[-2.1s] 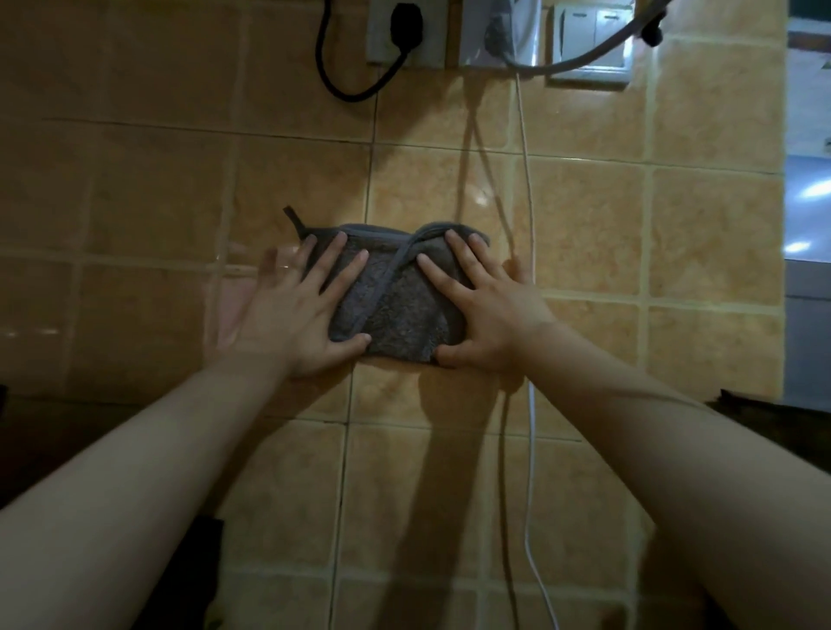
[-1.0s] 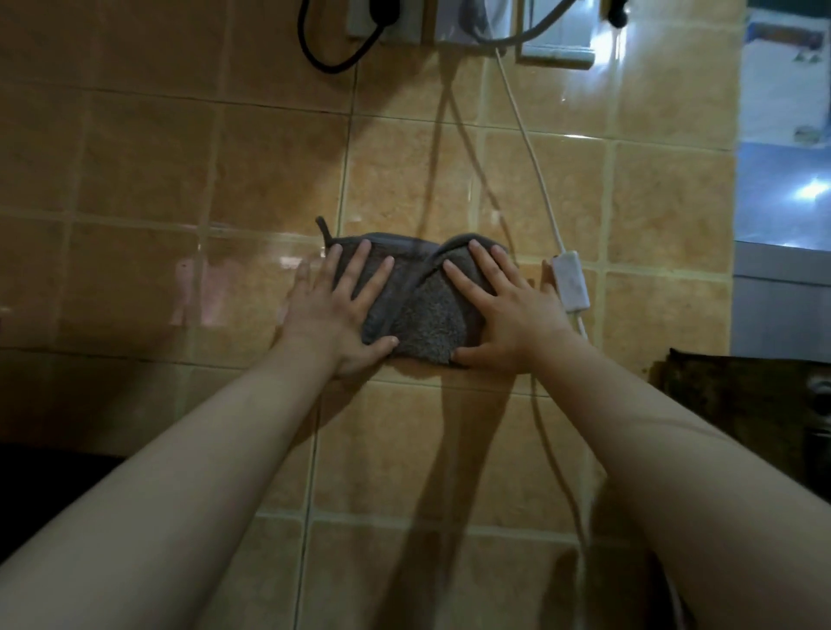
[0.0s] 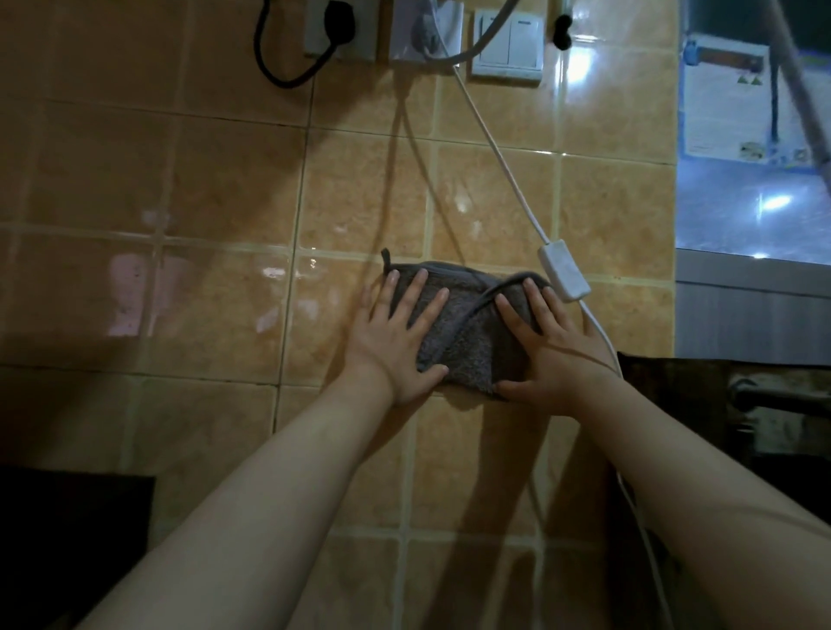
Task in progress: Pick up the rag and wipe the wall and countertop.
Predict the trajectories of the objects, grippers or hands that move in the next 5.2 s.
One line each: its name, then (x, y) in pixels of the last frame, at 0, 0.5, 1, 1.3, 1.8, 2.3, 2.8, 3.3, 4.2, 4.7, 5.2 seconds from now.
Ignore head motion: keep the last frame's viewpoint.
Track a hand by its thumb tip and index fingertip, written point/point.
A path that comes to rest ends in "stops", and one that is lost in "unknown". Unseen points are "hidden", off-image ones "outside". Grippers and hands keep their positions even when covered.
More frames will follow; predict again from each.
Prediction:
gray cloth rag: (465, 327) (424, 356) (342, 370) (304, 384) (294, 416) (373, 416) (440, 423) (458, 450) (339, 484) (281, 525) (279, 554)
left hand: (452, 357)/(445, 279) (405, 383)/(398, 304) (327, 405)/(314, 324) (283, 427)/(272, 344) (277, 461)/(255, 378) (356, 453)/(339, 373) (421, 459)/(412, 375) (441, 484)/(432, 402) (325, 524)/(308, 443) (272, 567)/(242, 493) (269, 598)/(244, 518)
right hand: (491, 382)/(500, 288) (450, 409)/(452, 312) (379, 422)/(374, 326) (342, 431)/(332, 337) (334, 461)/(320, 368) (412, 466)/(398, 374) (474, 481)/(471, 384) (491, 506)/(494, 414) (384, 543)/(372, 438) (331, 575)/(309, 475) (330, 606)/(309, 506)

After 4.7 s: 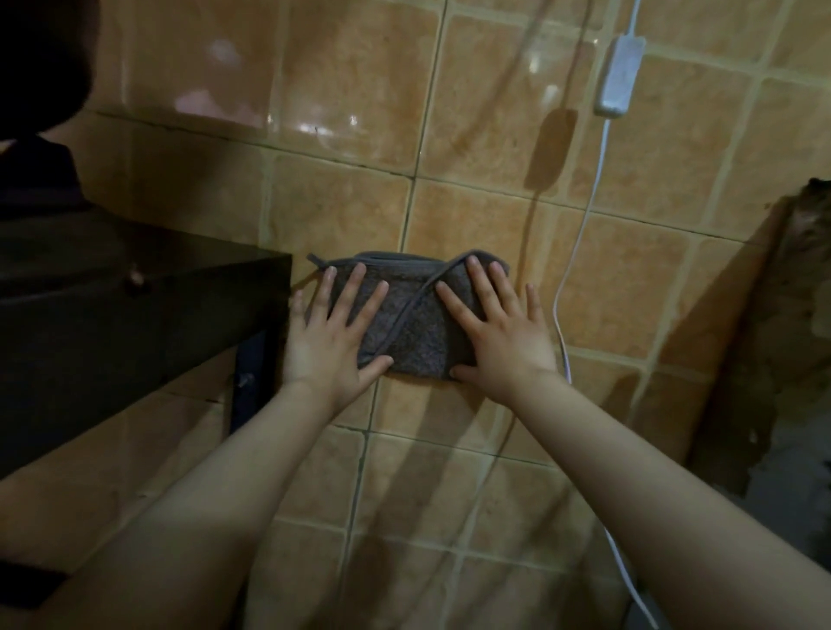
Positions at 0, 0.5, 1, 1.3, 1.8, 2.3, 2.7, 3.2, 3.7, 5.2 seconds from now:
gray cloth rag: (409, 314) (405, 339) (499, 364) (535, 380) (538, 414) (485, 414) (416, 412) (381, 448) (373, 482) (492, 523)
left hand: (396, 350)/(379, 277) (392, 374)/(377, 302) (478, 398)/(479, 323) (508, 413)/(513, 342) (517, 447)/(522, 381) (459, 447)/(467, 380) (394, 446)/(390, 381) (364, 483)/(350, 421) (358, 516)/(348, 453) (470, 563)/(471, 499)
right hand: (448, 364)/(440, 272) (446, 388)/(437, 300) (533, 420)/(536, 332) (561, 437)/(573, 351) (563, 469)/(577, 391) (509, 474)/(519, 391) (450, 472)/(447, 386) (423, 513)/(414, 423) (406, 536)/(405, 458) (515, 562)/(523, 505)

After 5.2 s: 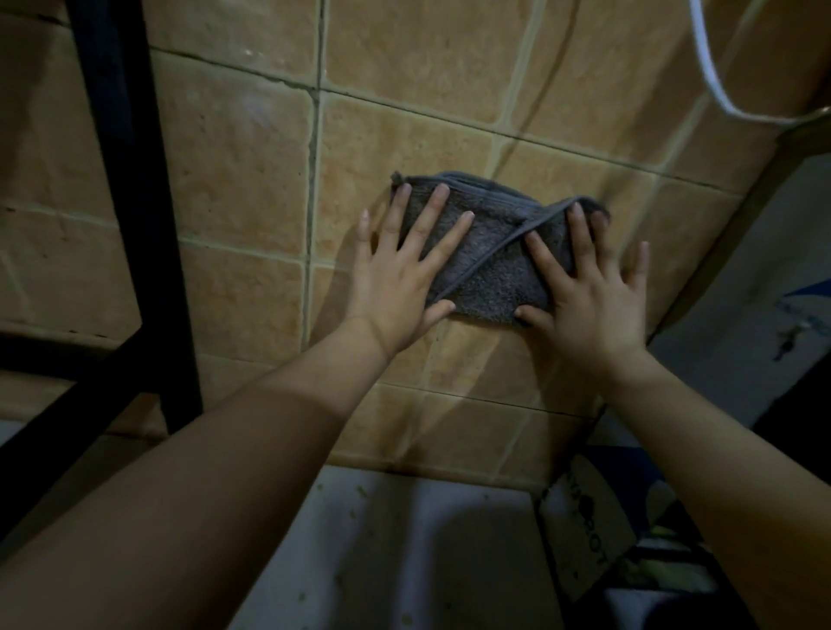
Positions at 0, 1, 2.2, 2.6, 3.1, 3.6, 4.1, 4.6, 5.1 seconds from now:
gray cloth rag: (493, 249) (375, 302) (381, 353) (442, 362) (441, 377) (378, 394) (353, 403) (351, 409) (341, 492)
left hand: (461, 300)/(469, 205) (345, 342)/(344, 268) (350, 393)/(350, 326) (411, 402)/(413, 337) (409, 411)/(414, 350) (339, 428)/(348, 367) (307, 435)/(324, 379) (328, 436)/(327, 372) (309, 505)/(312, 444)
right hand: (517, 302)/(537, 225) (415, 360)/(411, 281) (421, 398)/(419, 330) (482, 403)/(481, 339) (474, 420)/(476, 359) (423, 441)/(410, 379) (400, 434)/(389, 392) (378, 453)/(378, 391) (356, 500)/(362, 475)

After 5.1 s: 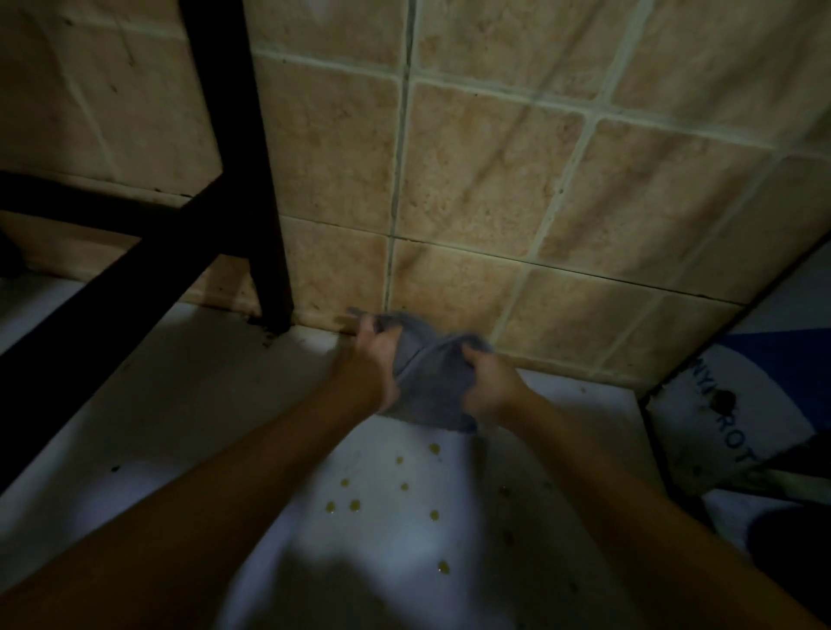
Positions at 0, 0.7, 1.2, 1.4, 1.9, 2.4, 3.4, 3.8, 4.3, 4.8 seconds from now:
gray cloth rag: (431, 372) (414, 388) (370, 380) (356, 378) (363, 379) (361, 379) (412, 393) (453, 397) (494, 403) (538, 410)
left hand: (401, 380)/(400, 323) (392, 400)/(395, 354) (341, 390)/(340, 347) (333, 380)/(327, 345) (341, 384)/(338, 342) (342, 392)/(342, 344) (400, 407)/(396, 354) (439, 411)/(433, 358) (486, 413)/(478, 362) (531, 419)/(522, 368)
right hand: (448, 380)/(451, 359) (434, 416)/(444, 363) (381, 403)/(393, 355) (362, 399)/(374, 348) (374, 398)/(384, 348) (369, 406)/(380, 346) (428, 420)/(443, 362) (466, 428)/(480, 368) (510, 433)/(526, 375) (553, 441)/(572, 386)

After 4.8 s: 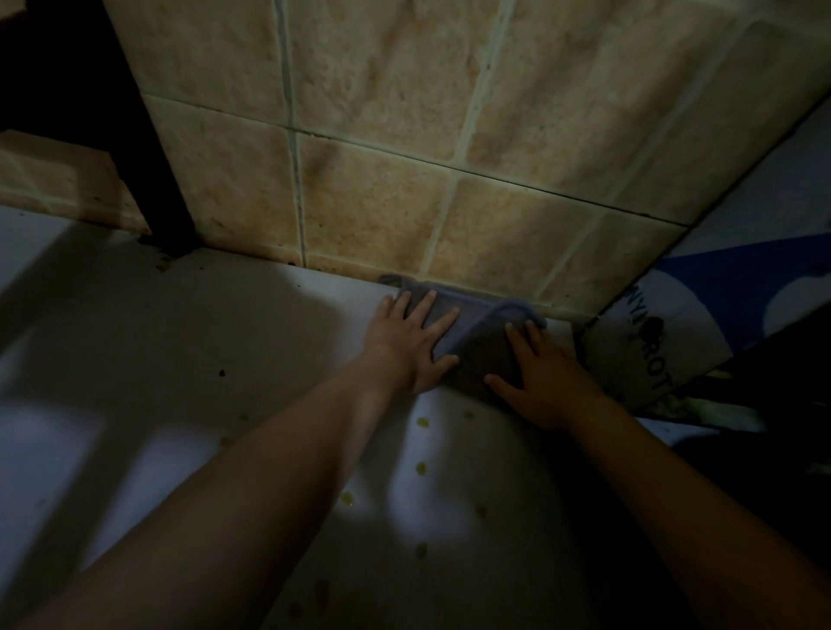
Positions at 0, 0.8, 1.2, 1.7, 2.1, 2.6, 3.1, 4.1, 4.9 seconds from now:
gray cloth rag: (470, 342) (484, 355) (501, 393) (474, 407) (436, 403) (378, 395) (302, 391) (239, 444) (356, 460)
left hand: (460, 351)/(456, 298) (476, 375)/(472, 320) (485, 412)/(484, 352) (452, 421)/(453, 360) (414, 416)/(416, 353) (356, 409)/(358, 346) (277, 415)/(277, 345) (217, 473)/(203, 398) (341, 485)/(334, 407)
right hand: (482, 373)/(508, 317) (495, 393)/(523, 332) (508, 437)/(540, 373) (483, 453)/(511, 384) (445, 446)/(476, 376) (390, 435)/(419, 363) (315, 429)/(346, 351) (263, 490)/(294, 396) (375, 510)/(409, 422)

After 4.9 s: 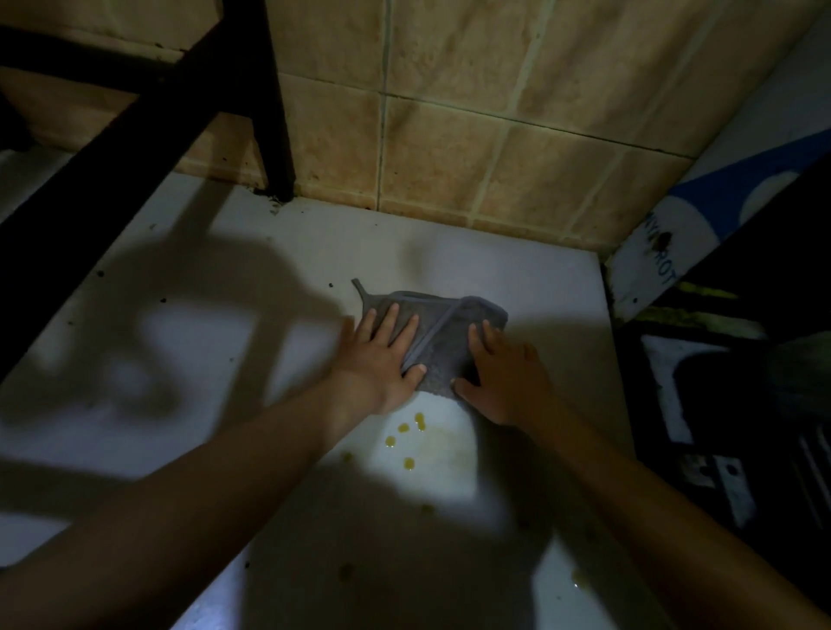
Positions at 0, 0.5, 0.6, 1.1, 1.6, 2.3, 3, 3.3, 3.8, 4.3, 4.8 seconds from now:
gray cloth rag: (434, 343) (486, 357) (497, 362) (545, 383) (551, 408) (476, 396) (382, 389) (344, 395) (322, 415) (328, 422) (353, 434)
left hand: (425, 358)/(415, 308) (477, 372)/(470, 319) (486, 377)/(480, 324) (529, 400)/(529, 346) (528, 427)/(531, 370) (457, 417)/(455, 356) (361, 419)/(353, 352) (323, 436)/(313, 363) (299, 458)/(288, 383) (313, 464)/(300, 395) (334, 475)/(330, 395)
right hand: (451, 374)/(470, 318) (499, 391)/(527, 336) (508, 397)/(537, 342) (551, 422)/(586, 369) (550, 447)/(587, 394) (484, 438)/(505, 374) (400, 427)/(411, 356) (366, 433)/(371, 359) (348, 450)/(353, 375) (348, 462)/(353, 377) (370, 471)/(386, 384)

